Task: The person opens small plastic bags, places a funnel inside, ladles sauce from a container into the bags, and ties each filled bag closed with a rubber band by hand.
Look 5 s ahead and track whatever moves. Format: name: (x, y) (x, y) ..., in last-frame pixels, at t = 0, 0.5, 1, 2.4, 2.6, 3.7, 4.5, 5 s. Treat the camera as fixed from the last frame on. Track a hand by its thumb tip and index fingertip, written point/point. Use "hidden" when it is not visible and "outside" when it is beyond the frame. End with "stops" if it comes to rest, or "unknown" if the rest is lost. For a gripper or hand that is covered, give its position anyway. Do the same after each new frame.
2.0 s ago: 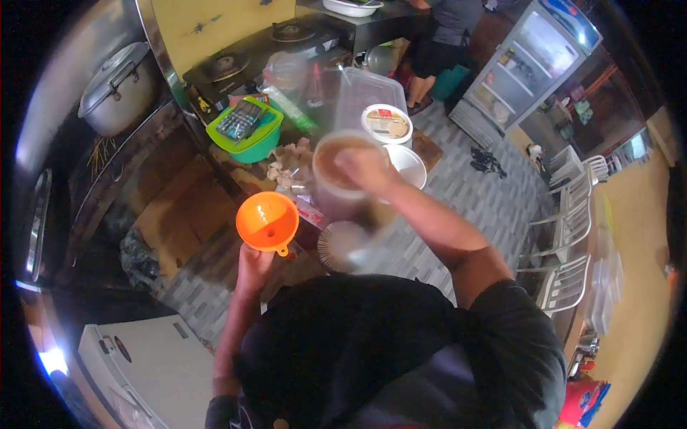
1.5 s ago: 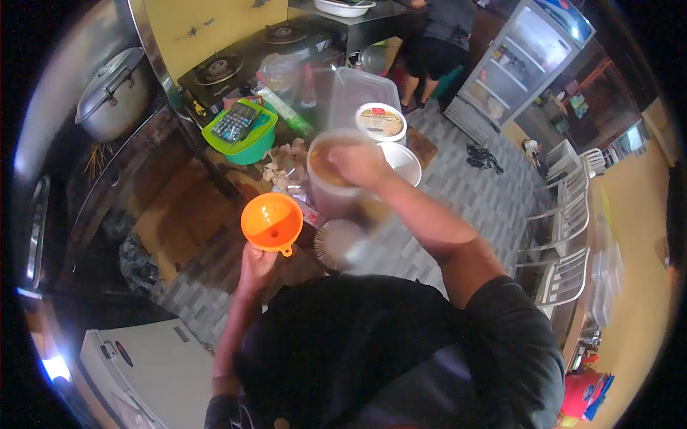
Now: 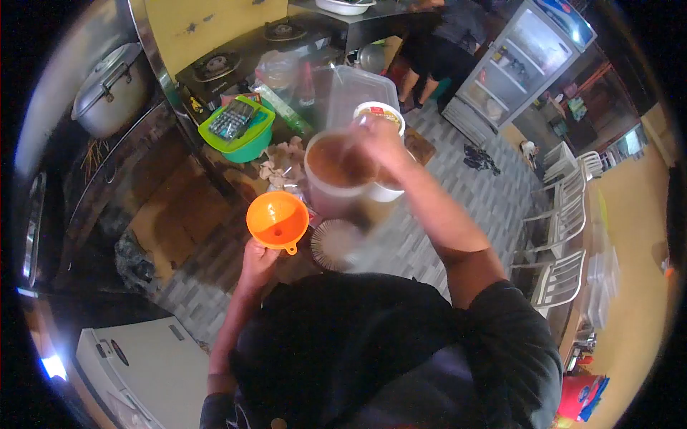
orange plastic funnel: (278, 220) (278, 217) (279, 213) (317, 182) (315, 181) (294, 170) (280, 184) (278, 184)
metal ladle: (350, 150) (368, 126) (379, 141) (410, 120) (415, 121) (407, 148) (369, 156) (382, 138)
narrow clear plastic bag: hidden hidden hidden (326, 216) (324, 216) (314, 209) (302, 216) (300, 217)
left hand: (280, 238)/(283, 228) (283, 235)/(288, 228) (284, 231)/(290, 222) (322, 194)/(330, 189) (321, 195)/(328, 188) (305, 190)/(315, 184) (292, 204)/(300, 197) (288, 204)/(297, 200)
right hand: (355, 127)/(358, 132) (395, 112)/(391, 105) (415, 118)/(410, 117) (481, 90)/(469, 85) (483, 101)/(473, 95) (446, 131)/(440, 129) (393, 141)/(391, 135) (407, 130)/(405, 123)

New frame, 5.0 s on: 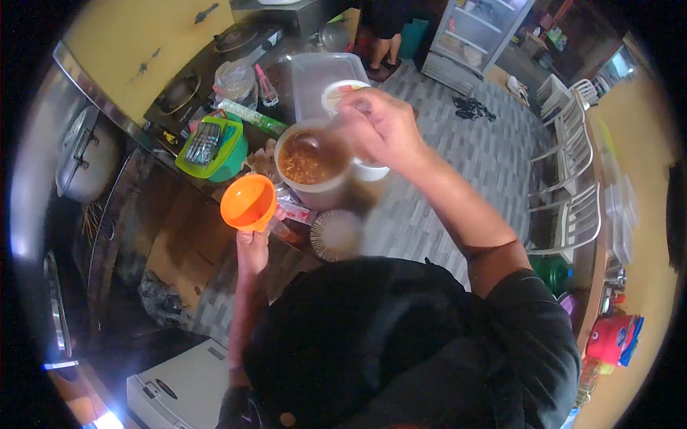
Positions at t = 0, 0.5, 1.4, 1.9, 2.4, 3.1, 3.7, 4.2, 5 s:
orange plastic funnel: (249, 202) (251, 202) (271, 196) (288, 191) (286, 194) (222, 170) (228, 183) (237, 192) (289, 195)
metal ladle: (327, 129) (326, 153) (350, 119) (357, 114) (351, 118) (332, 150) (338, 144) (336, 146) (374, 113)
narrow clear plastic bag: (280, 227) (282, 228) (293, 226) (309, 216) (306, 227) (271, 211) (277, 223) (276, 222) (311, 220)
left hand: (264, 218)/(273, 211) (266, 220)/(273, 207) (282, 213)/(287, 204) (302, 200)/(311, 196) (298, 210)/(308, 206) (238, 191)/(247, 181) (246, 202)/(249, 185) (252, 212)/(251, 192) (305, 207)/(315, 204)
right hand: (352, 112)/(349, 104) (353, 141)/(351, 134) (410, 73)/(403, 73) (422, 62)/(409, 61) (424, 69)/(414, 70) (347, 119)/(344, 114) (362, 102)/(356, 102) (364, 107)/(360, 107) (448, 63)/(433, 64)

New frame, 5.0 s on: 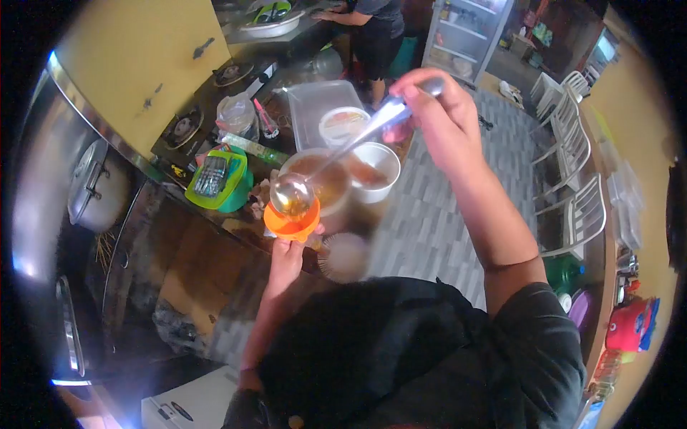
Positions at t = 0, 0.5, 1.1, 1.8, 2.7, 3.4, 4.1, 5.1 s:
orange plastic funnel: (292, 221) (288, 213) (288, 225) (314, 217) (340, 249) (323, 258) stops
metal ladle: (352, 143) (363, 127) (333, 181) hidden hidden hidden hidden hidden
narrow clear plastic bag: (313, 242) (315, 245) (312, 252) (315, 257) (306, 248) (293, 248) (291, 244) (278, 245)
left hand: (307, 231)/(316, 227) (304, 229)/(313, 223) (301, 240)/(310, 234) (310, 239)/(315, 231) (295, 240)/(301, 238) (308, 248)/(295, 220) (290, 235)/(286, 234) (249, 233)/(250, 229)
right hand: (410, 89)/(398, 92) (437, 91)/(423, 88) (331, 202)/(328, 188) (356, 236)/(342, 230) (340, 248)/(338, 233) (288, 238)/(286, 237) (306, 212)/(301, 212) (315, 249)/(296, 259)

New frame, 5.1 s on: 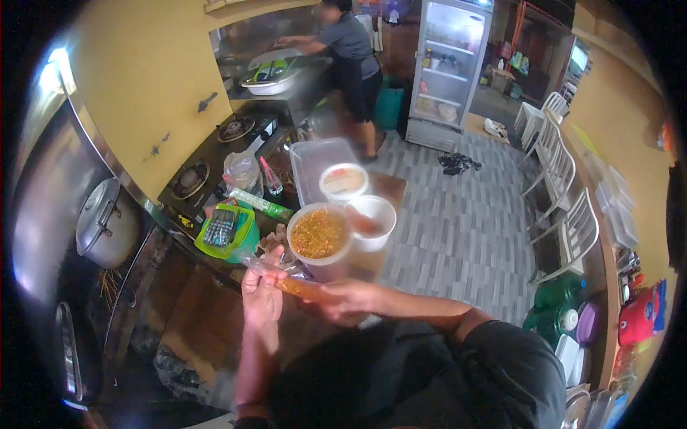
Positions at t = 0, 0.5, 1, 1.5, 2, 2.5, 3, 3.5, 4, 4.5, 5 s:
narrow clear plastic bag: (294, 285) (290, 281) (287, 281) (281, 280) (278, 279) (296, 288) (296, 288) (285, 283) (287, 294) (289, 299) (291, 307)
left hand: (271, 273)/(271, 270) (263, 267)/(261, 262) (259, 264)/(255, 259) (254, 272)/(251, 269) (246, 274)/(243, 271) (282, 282)/(281, 282) (299, 300)/(302, 298) (281, 293)/(286, 288) (280, 294)/(279, 286) (277, 299)/(276, 295) (271, 303)/(271, 298)
right hand: (326, 289)/(309, 299) (320, 286)/(304, 293) (320, 281)/(309, 285) (313, 285)/(305, 273) (314, 284)/(306, 271) (317, 287)/(314, 283) (308, 304)/(297, 297) (290, 290)/(294, 291) (301, 310)/(293, 307) (296, 298)/(282, 300) (280, 288)/(278, 288)

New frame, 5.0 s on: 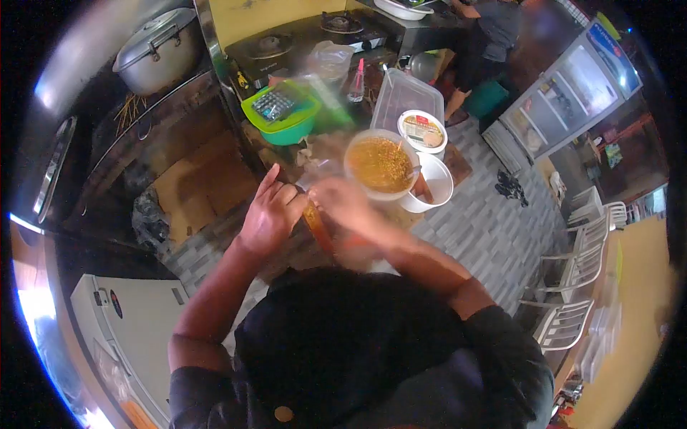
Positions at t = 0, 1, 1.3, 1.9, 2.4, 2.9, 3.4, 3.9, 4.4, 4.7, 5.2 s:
narrow clear plastic bag: (316, 222) (323, 219) (320, 230) (328, 228) (329, 231) (329, 230) (329, 230) (329, 228) (328, 224) stops
left hand: (298, 206)/(301, 200) (309, 210)/(311, 205) (315, 214)/(312, 216) (327, 218)/(324, 217) (325, 222)/(325, 219) (327, 219)/(327, 220) (328, 214)/(327, 213) (327, 210)/(324, 207) (325, 205)/(325, 203) stops
right hand: (315, 195)/(313, 194) (318, 200)/(316, 192) (320, 224)/(316, 226) (329, 216)/(326, 217) (326, 217)/(327, 225) (334, 214)/(335, 217) (337, 214)/(337, 216) (334, 212)/(334, 217) (331, 215)/(334, 208) (325, 207)/(330, 201) (327, 206)/(323, 198)

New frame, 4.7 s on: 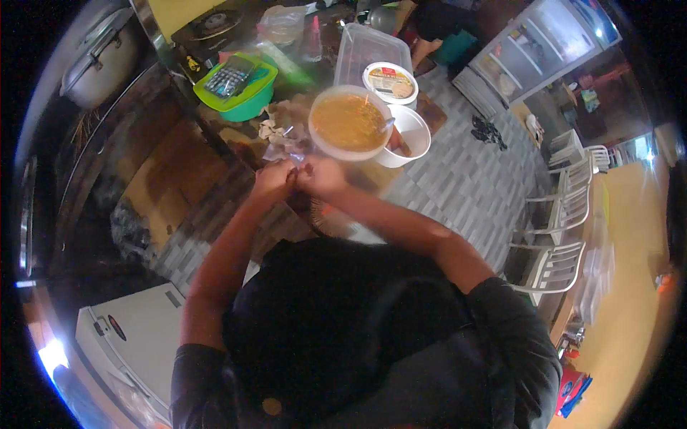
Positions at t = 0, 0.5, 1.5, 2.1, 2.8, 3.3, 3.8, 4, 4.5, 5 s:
narrow clear plastic bag: (301, 196) (298, 197) (296, 199) (297, 197) (299, 198) (348, 197) (397, 188) (403, 188) (430, 124) (398, 130)
left hand: (294, 174)/(293, 169) (295, 176)/(293, 174) (293, 179)/(287, 173) (287, 175)/(290, 175) (288, 183)/(289, 191) (339, 181)/(347, 187) (381, 187)/(386, 191) (388, 190)/(393, 190) (357, 208)/(354, 185) (304, 224)/(303, 205)
right hand: (296, 178)/(300, 171) (298, 176)/(293, 168) (296, 180)/(293, 178) (291, 162)/(291, 163) (294, 139)/(293, 141) (354, 171)/(336, 161) (412, 162)/(393, 167) (417, 162)/(404, 171) (440, 105)/(428, 113) (391, 100)/(390, 93)

